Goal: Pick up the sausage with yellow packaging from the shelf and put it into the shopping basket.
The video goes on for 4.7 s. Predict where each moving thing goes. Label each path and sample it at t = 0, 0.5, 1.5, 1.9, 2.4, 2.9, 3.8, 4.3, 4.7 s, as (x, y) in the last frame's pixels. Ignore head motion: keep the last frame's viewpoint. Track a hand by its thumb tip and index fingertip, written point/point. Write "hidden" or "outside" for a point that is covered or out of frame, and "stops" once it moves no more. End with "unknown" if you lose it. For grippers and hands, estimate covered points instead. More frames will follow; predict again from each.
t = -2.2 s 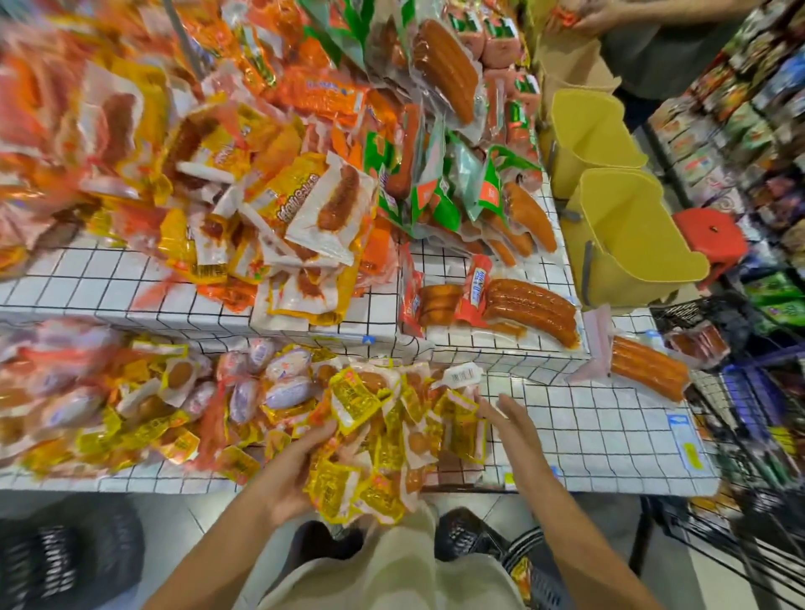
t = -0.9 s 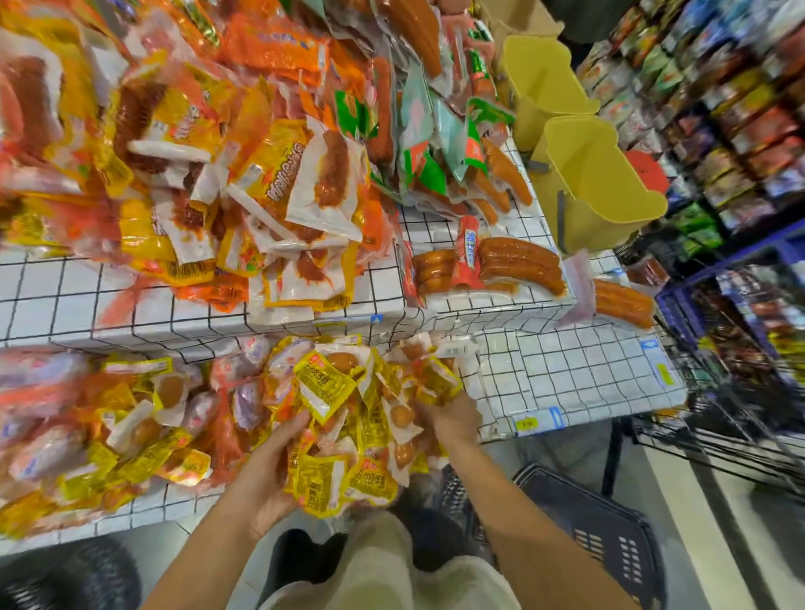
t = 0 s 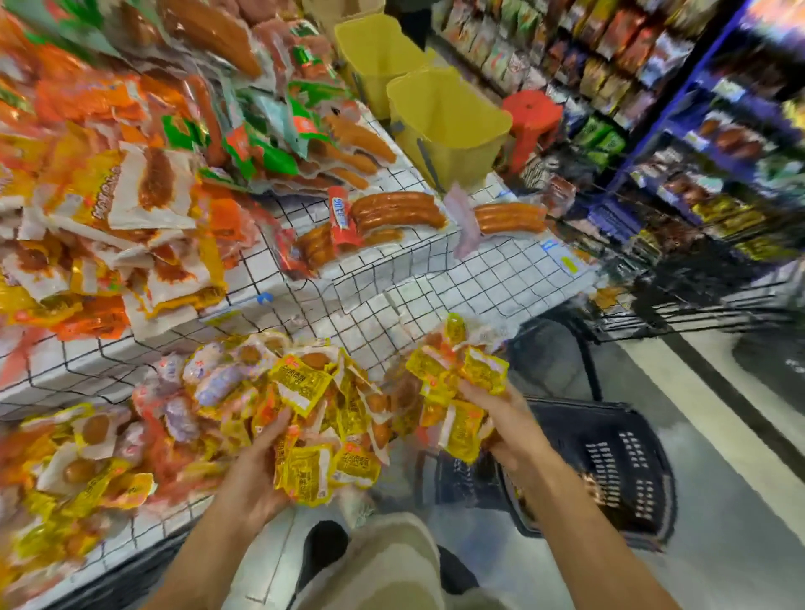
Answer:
net bag of yellow sausage packets: (321, 425) (485, 473) (544, 457) (544, 458) (527, 460) stops
net bag of yellow sausage packets with white tag: (450, 384) (683, 530) (634, 474) (604, 462) (580, 463) stops
left hand: (287, 412)/(314, 412) (486, 466)/(502, 459) (560, 443)/(562, 444) (558, 446)/(566, 453) (544, 456)/(538, 444) (541, 454)/(545, 445) (551, 425)/(557, 407) (517, 481)/(510, 444) (434, 553)/(423, 508)
right hand: (456, 388)/(455, 373) (713, 530)/(693, 504) (649, 478)/(642, 477) (608, 458)/(607, 457) (577, 477)/(590, 476) (575, 484)/(585, 471) (633, 493)/(643, 478) (612, 501)/(605, 471) (543, 518)/(530, 480)

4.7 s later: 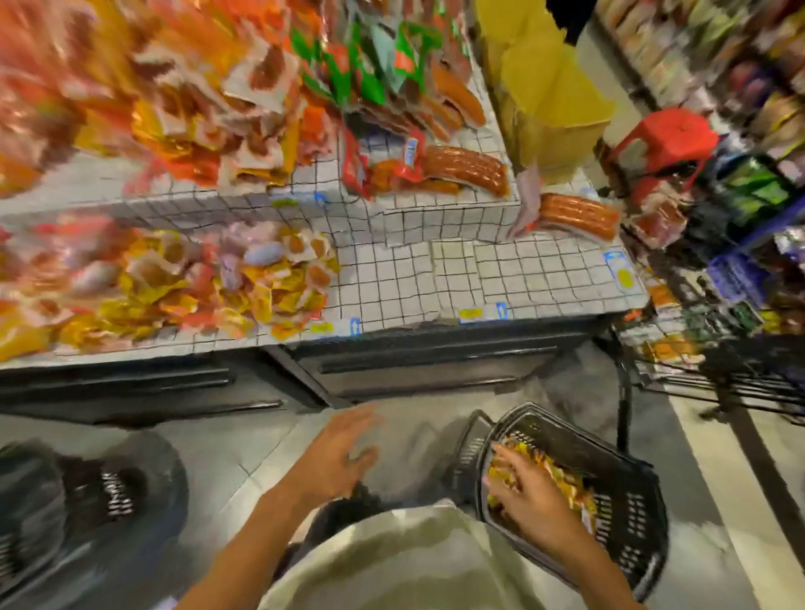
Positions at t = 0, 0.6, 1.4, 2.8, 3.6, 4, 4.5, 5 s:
net bag of yellow sausage packets: (302, 277) (302, 277) (301, 276) (371, 262) (203, 289) (171, 306) (178, 307) (208, 295)
net bag of yellow sausage packets: (258, 306) (258, 306) (258, 306) (258, 306) (258, 306) (268, 297) (288, 280) (353, 267)
left hand: (370, 450)/(378, 416) (198, 415)/(201, 385) (252, 322)/(249, 291) (259, 310)/(266, 294) (171, 274)/(197, 273) (141, 302)/(159, 288) (148, 298)/(171, 291) (176, 276)/(205, 282)
right hand: (480, 477)/(487, 448) (328, 385)/(336, 355) (291, 242)/(310, 254) (351, 246)/(367, 250) (286, 251)/(297, 243) (266, 298)/(285, 282) (295, 280)/(299, 270) (352, 269)/(363, 264)

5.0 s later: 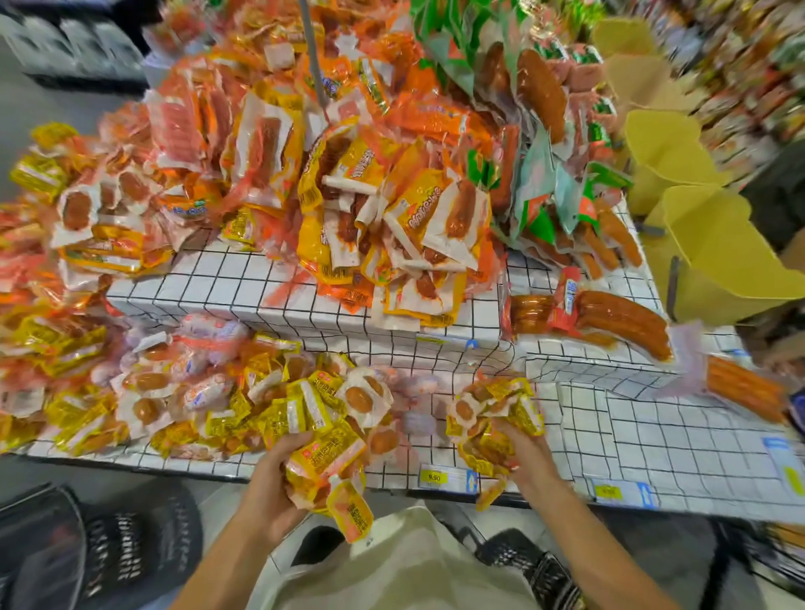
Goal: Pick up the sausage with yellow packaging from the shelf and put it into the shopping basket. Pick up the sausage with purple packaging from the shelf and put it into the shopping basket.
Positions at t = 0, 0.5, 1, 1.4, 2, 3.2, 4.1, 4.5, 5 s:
net bag of yellow sausage packets: (333, 440) (354, 443) (342, 435) (327, 441) (535, 604) outside outside stops
net bag of yellow sausage packets: (494, 425) (499, 421) (515, 445) (498, 511) outside outside outside stops
left hand: (322, 439)/(335, 426) (339, 440)/(354, 429) (320, 425)/(339, 421) (319, 432)/(339, 432) (536, 594)/(548, 597) outside (570, 604)/(576, 584) outside/(601, 600) outside
right hand: (489, 422)/(495, 412) (502, 422)/(512, 413) (527, 452)/(528, 433) (513, 526)/(534, 505) outside outside outside outside outside

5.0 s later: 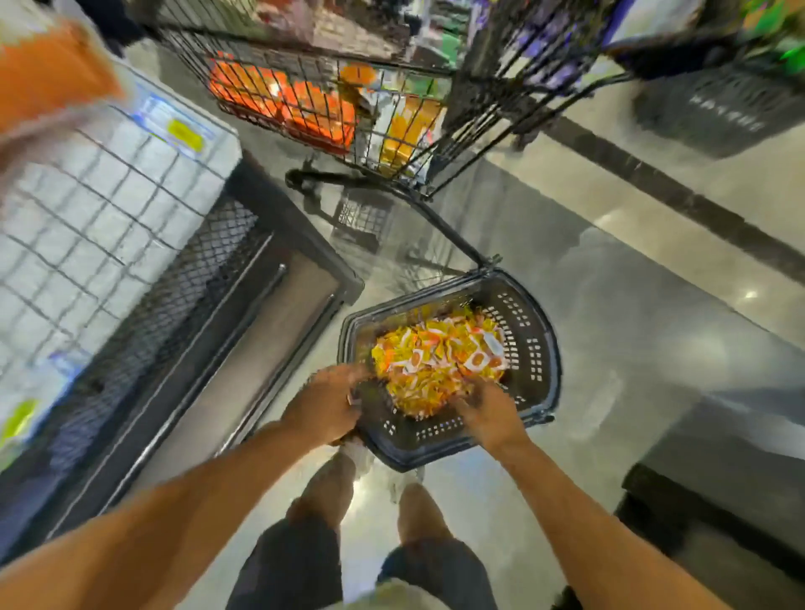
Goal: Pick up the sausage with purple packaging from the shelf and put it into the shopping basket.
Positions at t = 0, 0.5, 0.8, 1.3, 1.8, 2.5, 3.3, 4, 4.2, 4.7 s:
left hand: (354, 408)/(366, 376) (259, 587)/(251, 510) outside outside outside outside outside unknown
right hand: (454, 402)/(461, 382) (422, 558)/(420, 485) outside/(242, 584) outside outside outside outside outside outside unknown

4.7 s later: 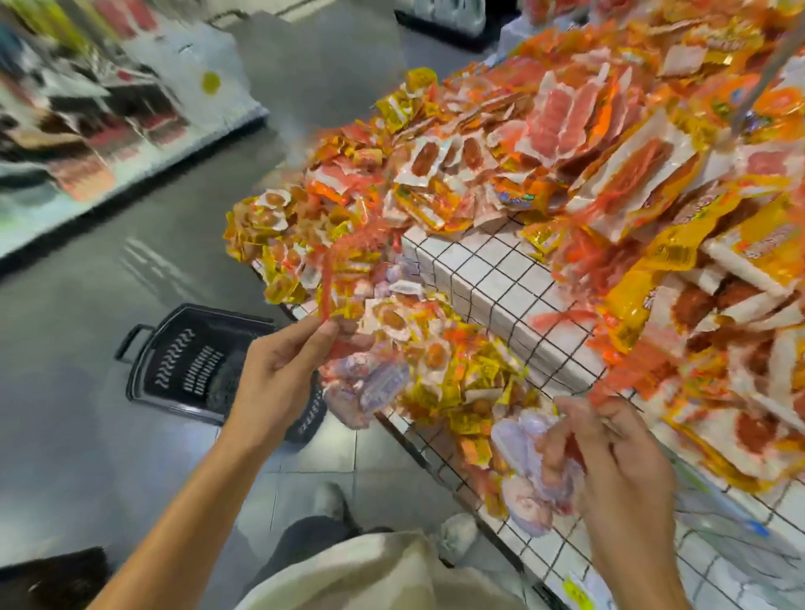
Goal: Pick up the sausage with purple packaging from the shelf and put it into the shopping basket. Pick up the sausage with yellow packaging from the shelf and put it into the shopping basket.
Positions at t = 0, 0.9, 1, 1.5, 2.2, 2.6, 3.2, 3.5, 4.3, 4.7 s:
red net bag of purple sausages: (365, 384) (17, 456) (28, 455) (110, 358) (217, 385) (228, 391) (219, 377) stops
red net bag of purple sausages: (535, 468) (209, 388) (216, 383) (225, 345) (282, 383) stops
left hand: (328, 325)/(352, 329) outside outside (86, 365)/(96, 354) (208, 388)/(212, 382) (228, 395)/(232, 393) (194, 381)/(196, 376) (97, 351)/(99, 337) (124, 361)/(143, 337) (246, 392)/(268, 365)
right hand: (585, 405)/(559, 421) (83, 330)/(75, 344) (100, 326)/(100, 341) (156, 298)/(150, 307) (234, 353)/(237, 358) (250, 369)/(249, 371) (227, 362)/(227, 361) (141, 322)/(145, 315) (188, 387)/(211, 358) (305, 443)/(339, 417)

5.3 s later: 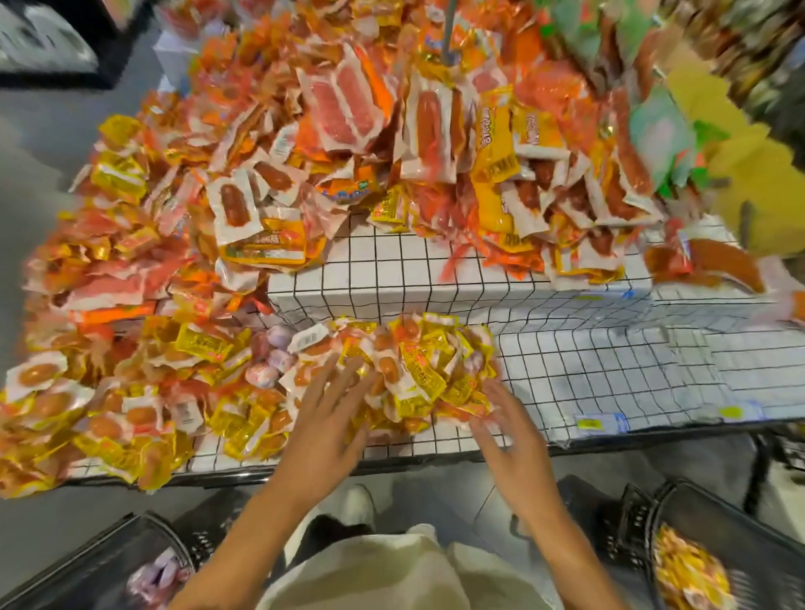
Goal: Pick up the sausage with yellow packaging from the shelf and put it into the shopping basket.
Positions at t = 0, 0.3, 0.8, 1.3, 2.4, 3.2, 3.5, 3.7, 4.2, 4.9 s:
net bag of yellow sausage packets: (434, 365) (438, 366) (440, 366) (477, 351) (371, 391) (398, 392) (419, 387) (424, 387) (413, 392) (498, 393)
net bag of yellow sausage packets: hidden hidden hidden hidden (488, 375) (523, 356) (549, 371) (539, 366) (550, 376) (671, 477)
left hand: (367, 422)/(375, 372) (372, 411)/(379, 363) (375, 405)/(378, 349) (427, 326)/(447, 329) (331, 386)/(347, 379) (372, 373)/(384, 367) (394, 365)/(407, 364) (400, 364)/(417, 365) (392, 371)/(413, 364) (503, 370)/(521, 368)
right hand: (470, 419)/(483, 377) (415, 377)/(459, 327) (448, 348)/(469, 321) (499, 330)/(510, 280) (482, 355)/(484, 374) (540, 359)/(543, 340) (549, 368)/(556, 369) (525, 371)/(540, 370) (563, 367)/(561, 365) (699, 484)/(672, 476)

